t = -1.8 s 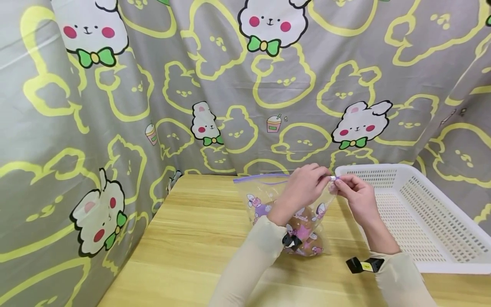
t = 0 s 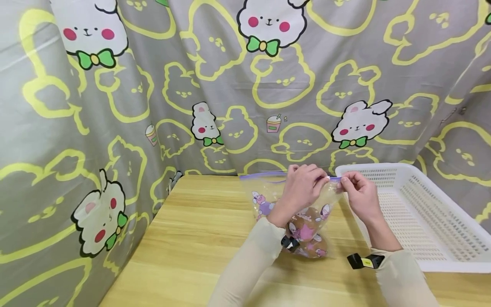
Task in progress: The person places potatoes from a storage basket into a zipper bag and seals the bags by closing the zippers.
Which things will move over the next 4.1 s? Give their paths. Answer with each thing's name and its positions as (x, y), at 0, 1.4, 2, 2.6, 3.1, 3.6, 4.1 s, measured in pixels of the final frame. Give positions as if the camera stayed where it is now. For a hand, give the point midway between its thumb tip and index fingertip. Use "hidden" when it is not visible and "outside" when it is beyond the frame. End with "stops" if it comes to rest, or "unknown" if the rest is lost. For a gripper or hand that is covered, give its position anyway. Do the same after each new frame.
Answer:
clear cartoon-print zipper bag of potatoes: (294, 215) (297, 218) (298, 219) (299, 219) (299, 218) (297, 225) (286, 225)
left hand: (330, 180) (297, 184) (271, 184) (254, 183) (255, 182) (248, 190) (248, 181)
right hand: (342, 180) (345, 183) (347, 183) (351, 183) (349, 190) (351, 198) (329, 189)

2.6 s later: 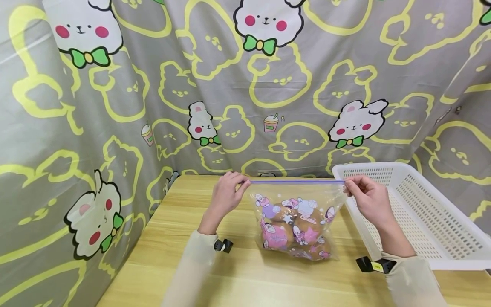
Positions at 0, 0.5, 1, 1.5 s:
clear cartoon-print zipper bag of potatoes: (297, 219) (297, 218) (294, 225) (284, 225)
right hand: (348, 183) (346, 189) (349, 198) (327, 189)

